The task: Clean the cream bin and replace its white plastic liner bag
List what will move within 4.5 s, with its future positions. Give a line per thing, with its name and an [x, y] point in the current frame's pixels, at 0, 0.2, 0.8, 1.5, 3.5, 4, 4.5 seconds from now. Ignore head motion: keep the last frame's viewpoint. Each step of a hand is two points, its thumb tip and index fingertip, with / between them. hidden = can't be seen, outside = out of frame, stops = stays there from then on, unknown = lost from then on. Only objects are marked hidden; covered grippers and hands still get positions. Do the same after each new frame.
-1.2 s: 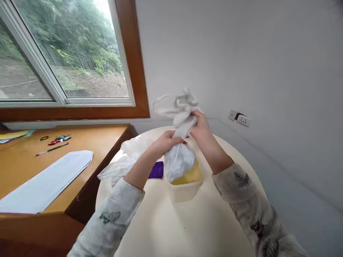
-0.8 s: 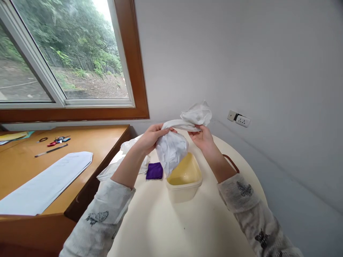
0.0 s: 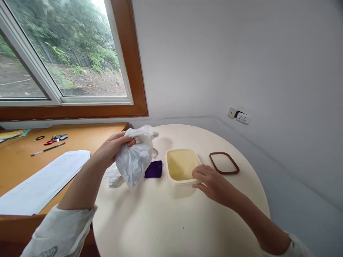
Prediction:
small white plastic liner bag: [135, 157] [141, 163] [148, 176] [149, 192] [160, 180] [150, 186] [153, 205]
cream plastic bin: [182, 173] [194, 164] [204, 159] stops
left hand: [135, 138]/[128, 144] [143, 146]/[138, 151] [152, 166]/[149, 168] [150, 186]/[157, 188] [151, 175]/[158, 176] [160, 163]/[159, 141] [153, 179]/[172, 181]
right hand: [196, 184]/[196, 185] [206, 174]/[207, 176] [185, 173]/[181, 150] [167, 173]/[167, 178] [168, 189]/[170, 190] [142, 217]/[144, 217] [157, 174]/[160, 178]

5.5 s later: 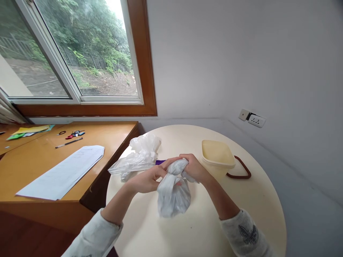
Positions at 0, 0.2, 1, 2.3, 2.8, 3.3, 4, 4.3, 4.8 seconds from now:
small white plastic liner bag: [174, 189] [172, 185] [173, 178] [174, 179] [173, 180] [188, 136] [201, 132] [204, 133] [204, 133]
left hand: [176, 190]/[185, 188] [177, 180]/[184, 178] [175, 170]/[178, 169] [173, 160]/[173, 162] [172, 157]/[176, 153] [171, 159]/[172, 155] [198, 171]/[199, 155] [198, 170]/[198, 154] [164, 175]/[167, 167]
right hand: [182, 169]/[178, 168] [179, 166]/[178, 165] [182, 167]/[178, 162] [179, 164]/[177, 157] [170, 164]/[172, 162] [193, 123]/[197, 123] [208, 127]/[207, 128] [211, 129]/[214, 128] [231, 166]/[223, 159]

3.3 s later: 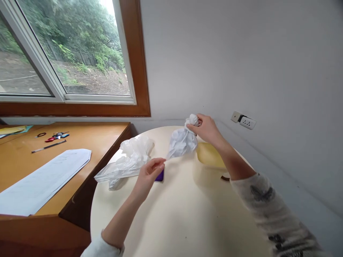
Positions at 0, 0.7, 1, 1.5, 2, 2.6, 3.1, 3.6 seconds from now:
small white plastic liner bag: [183, 140] [195, 135] [198, 136] stops
purple cloth: [160, 176] [160, 176] [160, 176] [160, 176] [158, 170] [192, 204] [228, 186] [228, 179]
left hand: [164, 165]/[166, 160] [193, 176]/[194, 159] [193, 175]/[193, 158] [157, 181]/[161, 172] [160, 176]/[162, 176] [187, 189]/[187, 191] [194, 177]/[185, 149] [204, 184]/[198, 166]
right hand: [189, 126]/[192, 126] [202, 130]/[202, 130] [206, 131]/[209, 130] [226, 169]/[218, 162] [220, 173]/[213, 169] [205, 198]/[189, 191] [235, 183]/[228, 178] [230, 172]/[223, 166]

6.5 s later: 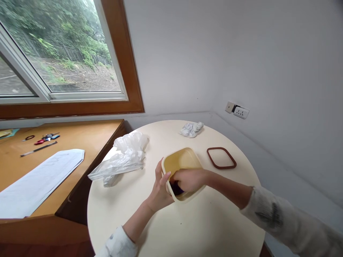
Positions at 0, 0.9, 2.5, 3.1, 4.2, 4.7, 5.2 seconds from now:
cream plastic bin: [183, 173] [191, 171] [184, 163] [184, 161] [180, 154] [186, 161] [187, 160]
purple cloth: [176, 188] [187, 184] [177, 164] [186, 182] [177, 170] [179, 166] [194, 173]
left hand: [184, 194]/[170, 173] [185, 187]/[185, 165] [184, 179]/[173, 153] [180, 179]/[170, 145] [181, 168]/[163, 149] [184, 174]/[174, 154] [180, 174]/[176, 148]
right hand: [182, 188]/[178, 192] [193, 189]/[194, 196] [178, 172]/[178, 173] [195, 185]/[182, 175] [184, 174]/[176, 171] [182, 172]/[179, 168] [203, 175]/[193, 173]

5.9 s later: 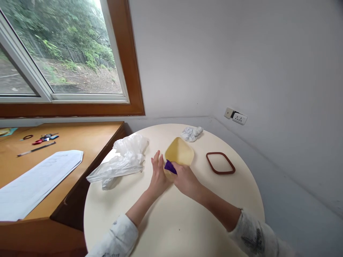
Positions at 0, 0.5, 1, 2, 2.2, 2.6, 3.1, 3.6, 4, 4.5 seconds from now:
cream plastic bin: [179, 156] [178, 161] [181, 163] [191, 160] [188, 158] [184, 154] [182, 159] [175, 160] [172, 156] [168, 152]
purple cloth: [170, 167] [173, 177] [174, 170] [205, 147] [190, 137] [179, 161] [205, 134] [193, 157] [192, 175] [206, 164]
left hand: [176, 172]/[161, 154] [175, 173]/[162, 152] [180, 175]/[166, 152] [186, 176]/[180, 147] [184, 174]/[179, 144] [181, 169]/[172, 140] [178, 174]/[168, 143] [177, 168]/[161, 144] [174, 165]/[158, 142] [168, 159]/[154, 141]
right hand: [172, 172]/[167, 170] [178, 176]/[174, 181] [179, 174]/[179, 173] [204, 148]/[200, 151] [190, 142]/[186, 143] [186, 164]/[174, 159] [207, 135]/[205, 140] [196, 163]/[192, 151] [196, 166]/[188, 170] [211, 167]/[206, 158]

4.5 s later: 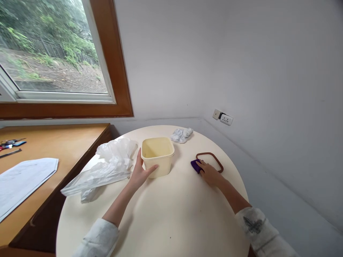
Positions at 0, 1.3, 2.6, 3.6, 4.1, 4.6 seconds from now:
purple cloth: [196, 166] [185, 200] [175, 234] [176, 220] [171, 223] [171, 217]
brown square rim ring: [210, 163] [184, 204] [177, 200] [177, 193] [171, 193] [163, 193]
left hand: [157, 163]/[142, 145] [167, 174]/[178, 178] [165, 180]/[163, 181] [162, 179]/[167, 180] [155, 180]/[158, 180] [151, 178]/[153, 181]
right hand: [202, 168]/[196, 160] [189, 196]/[182, 188] [186, 246]/[174, 246] [178, 226]/[175, 224] [173, 230]/[174, 229] [172, 223]/[173, 223]

